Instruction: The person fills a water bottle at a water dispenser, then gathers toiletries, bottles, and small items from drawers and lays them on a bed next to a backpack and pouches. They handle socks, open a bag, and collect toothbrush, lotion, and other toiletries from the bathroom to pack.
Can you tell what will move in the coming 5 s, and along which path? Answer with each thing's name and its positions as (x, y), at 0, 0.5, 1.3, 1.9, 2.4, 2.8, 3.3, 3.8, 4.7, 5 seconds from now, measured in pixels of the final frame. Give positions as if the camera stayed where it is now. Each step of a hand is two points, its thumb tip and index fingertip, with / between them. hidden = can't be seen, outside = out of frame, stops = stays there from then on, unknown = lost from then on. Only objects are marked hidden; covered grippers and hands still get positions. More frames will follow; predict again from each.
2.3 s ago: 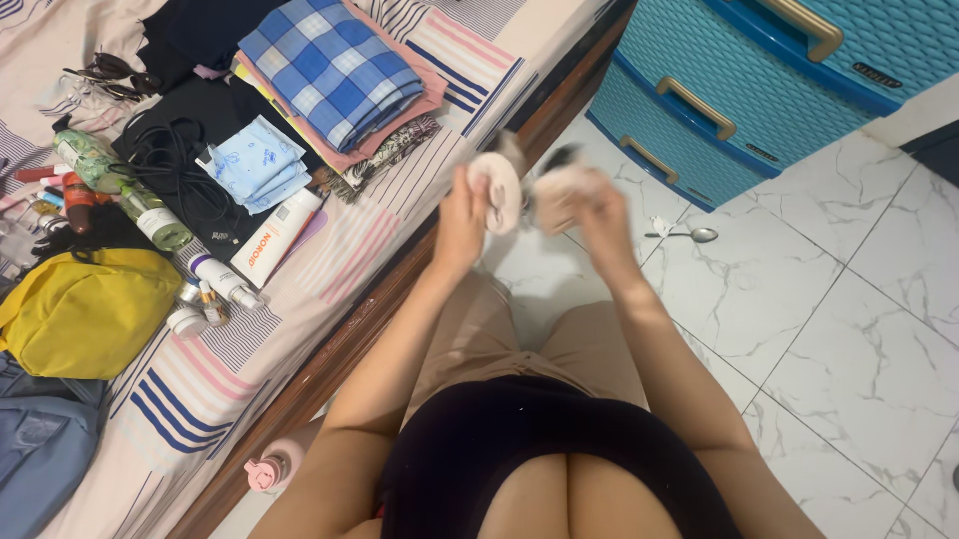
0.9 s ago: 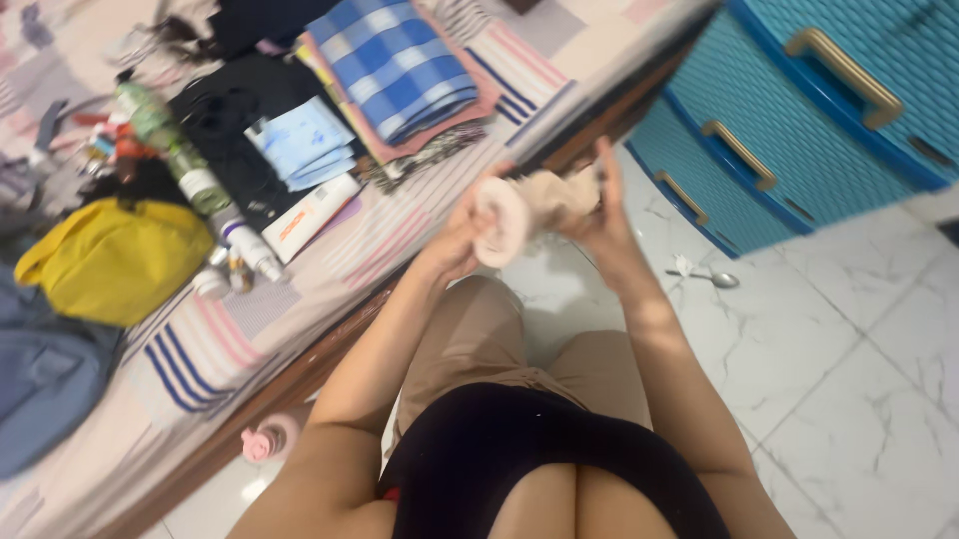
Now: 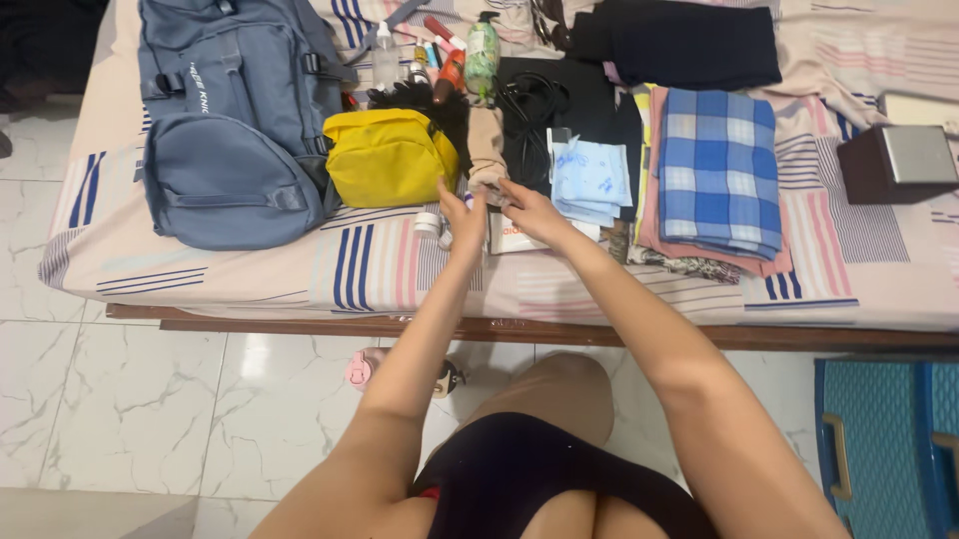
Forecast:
bundle of beige and black socks: (485, 153) (500, 172) hidden hidden hidden hidden hidden hidden hidden hidden
left hand: (481, 186)/(439, 175) (710, 440)/(731, 438) unknown
right hand: (506, 211)/(501, 180) (753, 457)/(756, 424) unknown

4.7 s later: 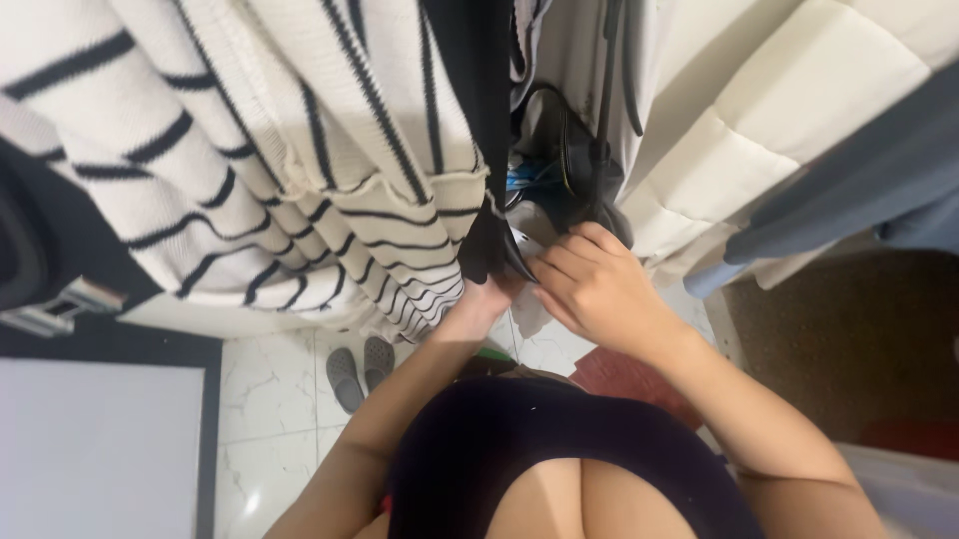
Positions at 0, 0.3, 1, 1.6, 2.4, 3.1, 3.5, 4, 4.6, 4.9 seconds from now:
black leather handbag: (557, 187) (606, 189) (607, 192) (598, 206) (608, 215) (588, 207) (568, 208) (554, 213) (569, 198) (569, 192)
blue and cream wallet: hidden (611, 192) (611, 192) (707, 219) (900, 274) (546, 309) (520, 315) (489, 293) (482, 256) (498, 269)
left hand: (486, 224)/(519, 222) (522, 207)/(555, 210) (506, 214)/(540, 207) (500, 224)/(541, 215) (504, 225)/(552, 234) (519, 264)/(538, 256) (537, 360)/(515, 277) (473, 324)/(486, 269) (469, 294)/(476, 239) (483, 301)/(489, 247)
right hand: (540, 288)/(534, 259) (605, 261)/(614, 258) (679, 198)/(666, 167) (603, 219)/(596, 177) outside (535, 323)/(553, 266) (580, 277)/(558, 238) (507, 183)/(505, 179) (562, 157)/(551, 141) (562, 165)/(557, 156)

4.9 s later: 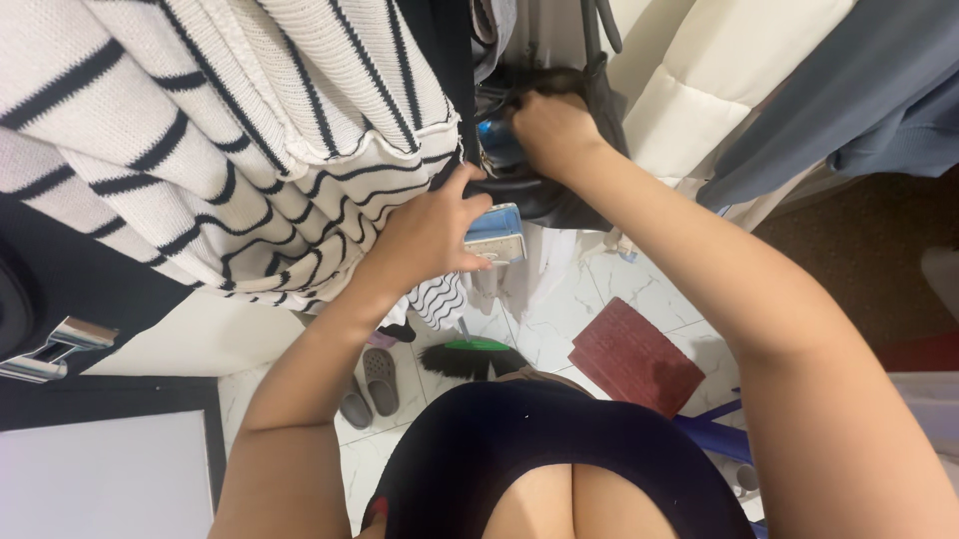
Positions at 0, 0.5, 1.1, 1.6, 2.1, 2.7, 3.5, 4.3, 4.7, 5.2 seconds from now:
black leather handbag: (547, 157) (549, 169) (526, 178) stops
blue and cream wallet: (493, 235) (492, 241) (585, 281) (653, 260) (615, 313) outside outside outside outside outside
blue wipes packet: (498, 135) (549, 77) (694, 137) (633, 180) (574, 229) outside outside outside outside outside
left hand: (484, 268)/(481, 216) (487, 275)/(478, 221) (572, 313)/(563, 253) (587, 301)/(588, 221) (545, 291)/(570, 235) outside outside outside outside outside
right hand: (536, 134)/(530, 127) (572, 112)/(574, 93) (678, 181)/(684, 177) (650, 282)/(659, 220) (621, 331)/(635, 283) outside outside outside outside outside

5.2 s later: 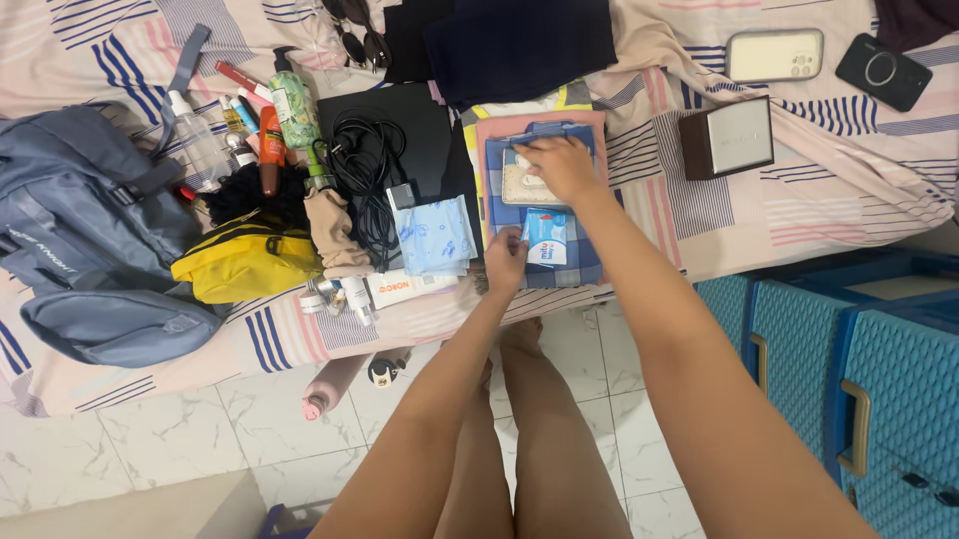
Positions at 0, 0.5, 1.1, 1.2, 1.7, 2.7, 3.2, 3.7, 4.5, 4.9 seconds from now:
left hand: (527, 244)/(520, 233) (520, 316)/(512, 295) outside outside outside outside outside unknown
right hand: (531, 172)/(518, 145) (552, 264)/(556, 212) outside outside outside unknown

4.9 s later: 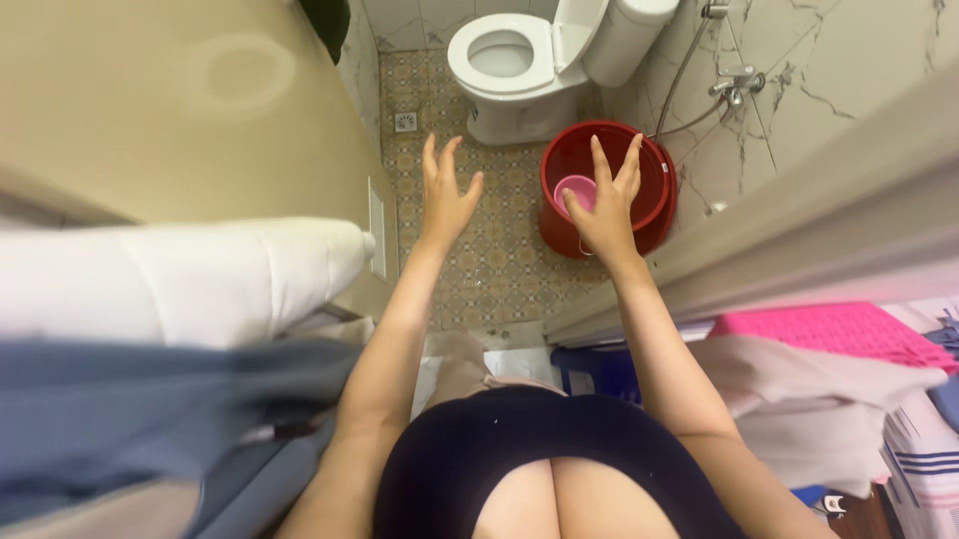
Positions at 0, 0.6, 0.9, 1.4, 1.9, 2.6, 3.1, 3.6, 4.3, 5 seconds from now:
white toilet lid: (578, 30) (578, 30) (578, 30) outside outside (511, 26) (517, 6) stops
left hand: (480, 176)/(456, 136) (505, 44)/outside outside outside outside (480, 31)/(478, 19) outside outside outside outside
right hand: (565, 193)/(595, 136) (564, 41)/outside outside outside outside outside outside outside outside outside

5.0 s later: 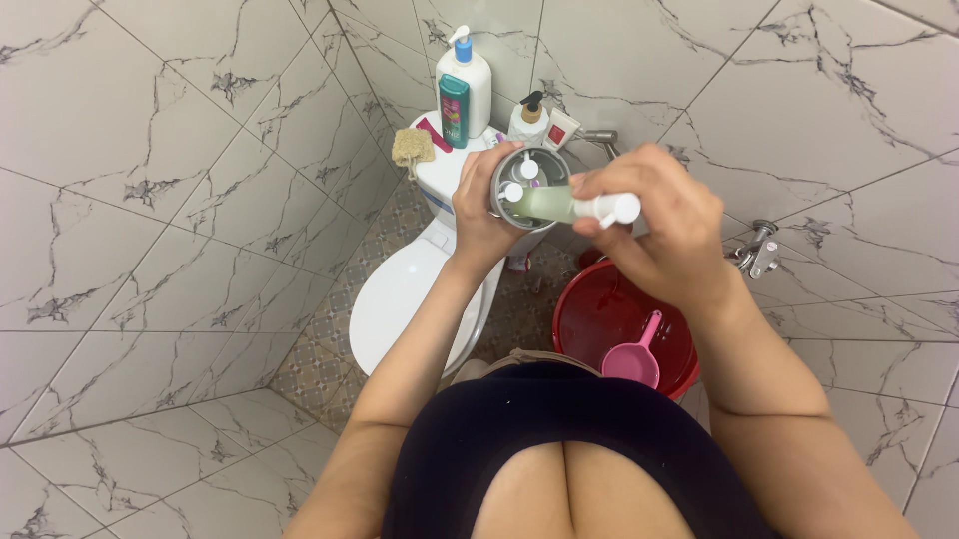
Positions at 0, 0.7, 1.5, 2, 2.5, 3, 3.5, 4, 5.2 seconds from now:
grey travel dispenser container: (530, 189) (537, 180) (544, 213) (538, 215) (472, 282) (437, 362) (475, 343) (493, 318) (507, 333)
pale green pump bottle: (581, 207) (557, 195) (552, 211) (540, 232) (475, 293) (444, 371) (479, 350) (495, 326) (509, 343)
left hand: (550, 200)/(516, 143) (563, 212)/(522, 143) (574, 257)/(567, 184) (556, 255)/(532, 176) (492, 293)/(461, 262) (455, 364)/(427, 345) (490, 348)/(471, 329) (507, 326)/(490, 305) (518, 334)/(504, 315)
right hand: (569, 214)/(592, 185) (549, 218)/(561, 183) (572, 244)/(558, 223) (575, 228)/(555, 217) (553, 264)/(543, 261) (502, 367)/(497, 362) (510, 301)/(506, 295) (522, 256)/(525, 256) (528, 260)/(529, 252)

